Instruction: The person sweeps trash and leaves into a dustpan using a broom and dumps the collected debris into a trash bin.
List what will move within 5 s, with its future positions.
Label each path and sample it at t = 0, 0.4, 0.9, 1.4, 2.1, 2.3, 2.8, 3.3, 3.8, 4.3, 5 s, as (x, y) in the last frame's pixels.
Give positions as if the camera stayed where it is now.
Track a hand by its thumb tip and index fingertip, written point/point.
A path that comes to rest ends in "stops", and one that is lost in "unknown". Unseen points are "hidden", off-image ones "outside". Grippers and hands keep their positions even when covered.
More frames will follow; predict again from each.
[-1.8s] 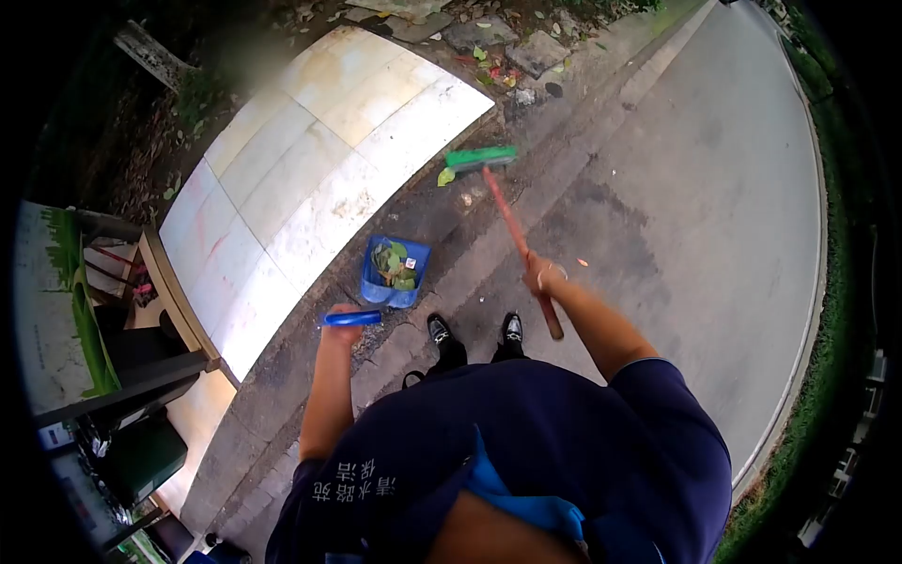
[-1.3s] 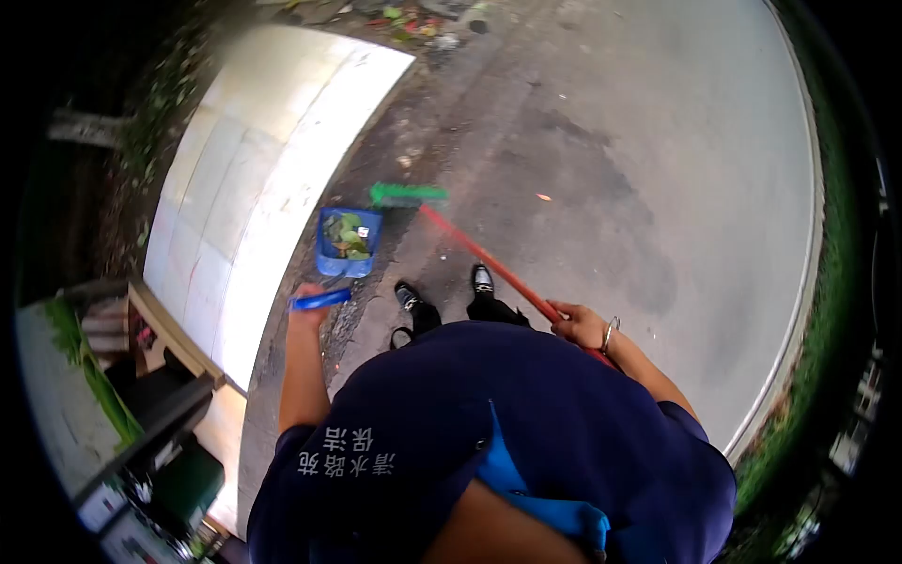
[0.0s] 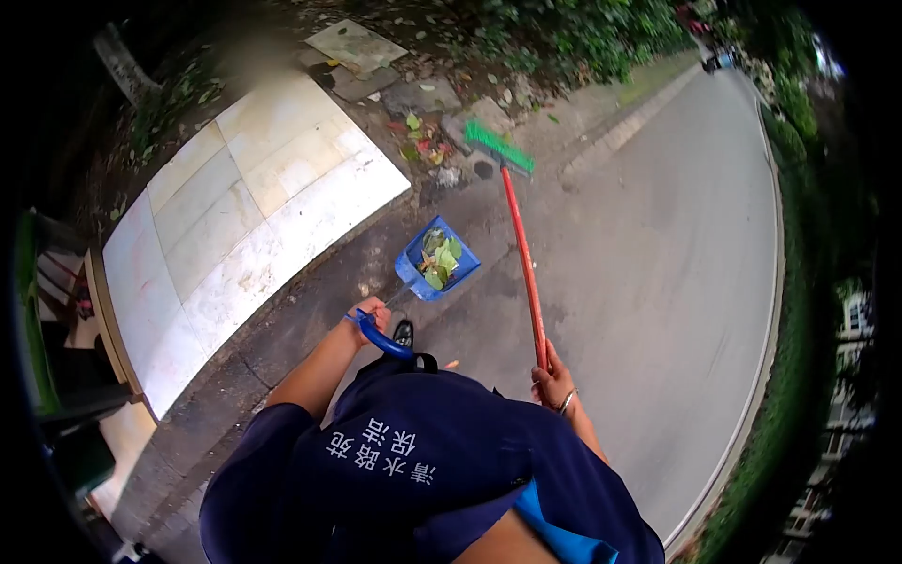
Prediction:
green broom with red handle: (524, 251) (503, 178) (481, 78) (528, 90) (510, 101) (545, 98) (537, 113) (541, 96) (578, 111) (596, 181) (607, 151)
blue long-handled dustpan: (433, 262) (426, 186) (462, 148) (465, 148) (462, 163) (469, 167) (499, 146) (517, 137) (523, 155) (539, 201) (557, 179)
left hand: (383, 302)/(377, 307) (393, 234)/(388, 239) (458, 194)/(458, 196) (464, 183)/(467, 187) (467, 200)/(468, 205) (470, 201)/(472, 205) (498, 174)/(500, 177) (524, 168)/(527, 171) (524, 188)/(529, 193) (542, 227)/(545, 233) (561, 208)/(565, 213)
right hand: (539, 370)/(550, 342) (536, 232)/(537, 216) (503, 96)/(496, 91) (576, 100)/(563, 95) (559, 110)/(544, 101) (595, 111)/(582, 104) (580, 127)/(570, 122) (580, 110)/(565, 102) (623, 123)/(604, 114) (659, 185)/(641, 175) (647, 173)/(633, 163)

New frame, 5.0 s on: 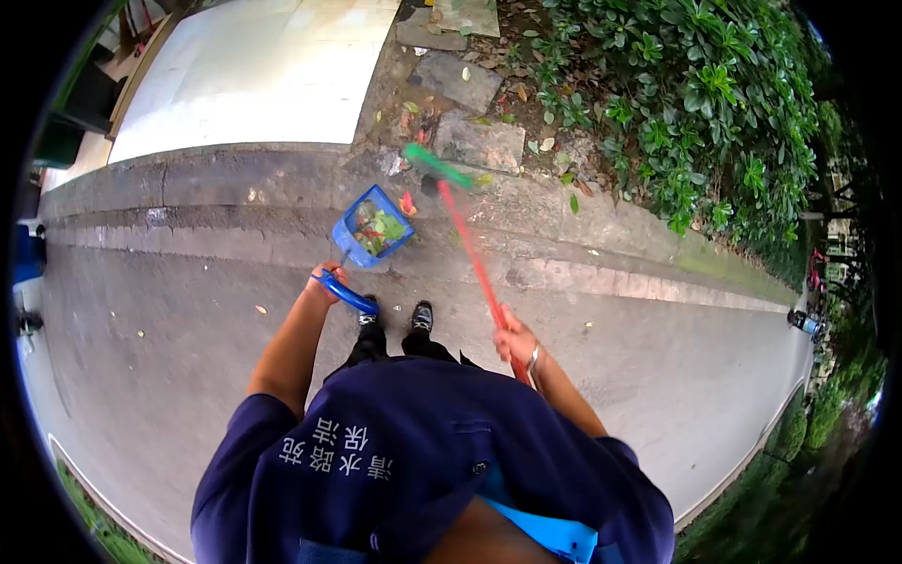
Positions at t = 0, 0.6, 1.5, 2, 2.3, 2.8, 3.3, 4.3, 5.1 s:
green broom with red handle: (472, 254) (530, 244) (448, 231) (427, 226) (436, 252) (366, 229) (482, 317) (314, 312) (263, 311)
blue long-handled dustpan: (371, 230) (370, 224) (338, 230) (325, 233) (317, 233) (293, 256) (305, 306) (284, 256) (251, 262)
left hand: (338, 261)/(332, 269) (338, 272)/(335, 282) (323, 265)/(319, 272) (319, 272)/(315, 278) (311, 274)/(309, 279) (285, 293)/(283, 300) (286, 336)/(284, 344) (254, 239)/(250, 244) (239, 260)/(239, 263)
right hand: (497, 334)/(505, 304) (541, 306)/(543, 281) (473, 296)/(477, 266) (455, 290)/(458, 261) (483, 334)/(483, 309) (408, 288)/(404, 270) (501, 372)/(502, 360) (329, 395)/(337, 378) (302, 405)/(309, 382)

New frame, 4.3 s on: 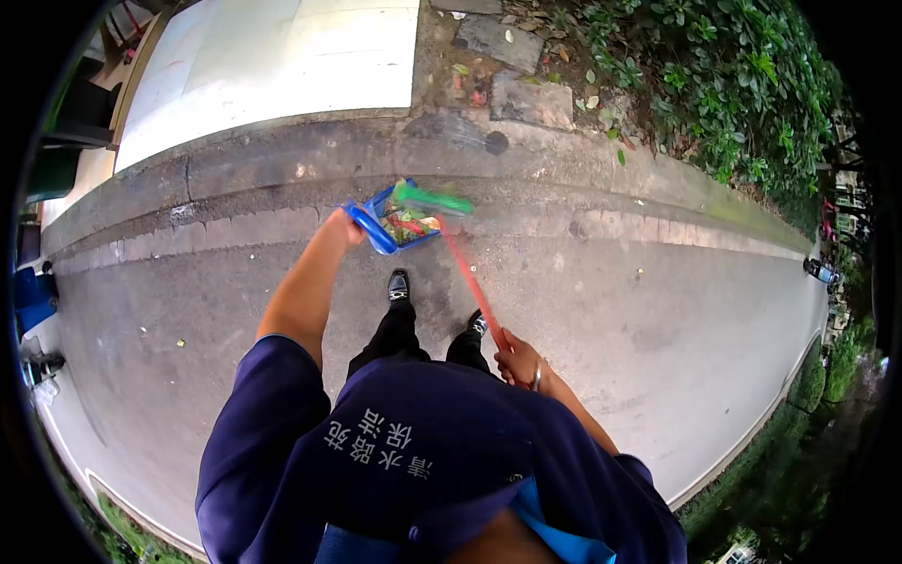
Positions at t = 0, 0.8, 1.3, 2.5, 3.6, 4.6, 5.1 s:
green broom with red handle: (467, 272) (410, 279) (446, 295) (514, 298) (413, 345) (324, 337) (288, 437)
blue long-handled dustpan: (399, 220) (354, 231) (337, 274) (341, 315) (323, 300) (286, 395) (284, 419)
left hand: (359, 205)/(355, 211) (337, 232)/(337, 235) (312, 284)/(313, 292) (304, 339)/(302, 348) (284, 302)/(283, 310) (293, 434)/(293, 443) (287, 448)/(289, 453)
right hand: (500, 356)/(499, 337) (490, 372)/(485, 346) (507, 359)/(500, 352) (535, 352)/(536, 342) (493, 421)/(489, 393) (385, 370)/(374, 353) (338, 444)/(331, 429)

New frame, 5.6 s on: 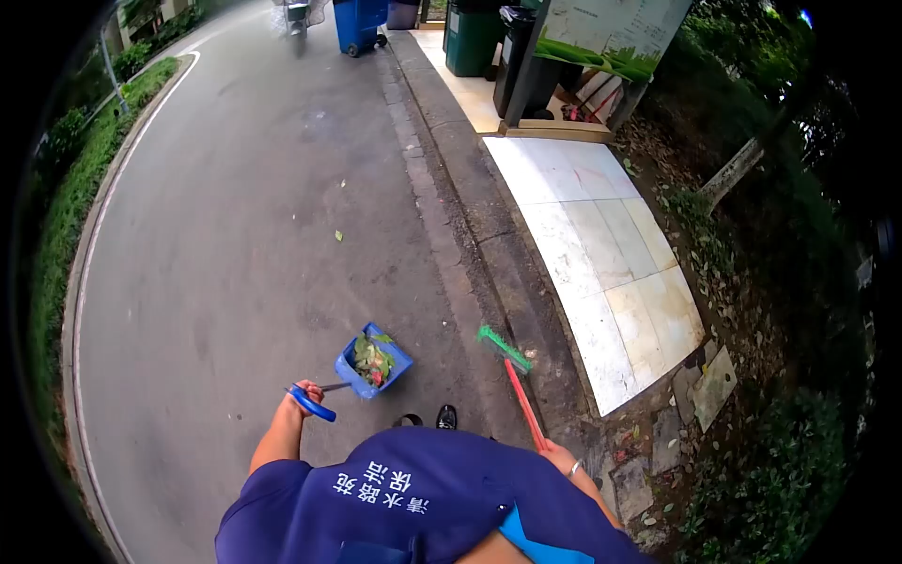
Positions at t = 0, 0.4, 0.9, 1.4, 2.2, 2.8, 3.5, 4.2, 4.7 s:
green broom with red handle: (521, 396) (454, 298) (374, 165) (317, 184) (319, 160) (332, 103) (357, 61) (418, 53) (435, 53)
blue long-handled dustpan: (371, 362) (344, 293) (296, 237) (288, 230) (293, 205) (288, 173) (328, 103) outside outside
left hand: (313, 384)/(308, 389) (294, 333)/(293, 337) (272, 262)/(269, 265) (261, 245)/(260, 247) (270, 225)/(268, 227) (265, 200)/(261, 202) (296, 115)/(298, 114) (358, 12)/(365, 12) outside
right hand: (536, 454)/(532, 441) (500, 338)/(494, 333) (384, 185)/(383, 179) (354, 176)/(351, 180) (352, 147)/(345, 154) (351, 109)/(349, 109) (380, 63)/(377, 68) (415, 56)/(415, 56) (439, 56)/(437, 56)

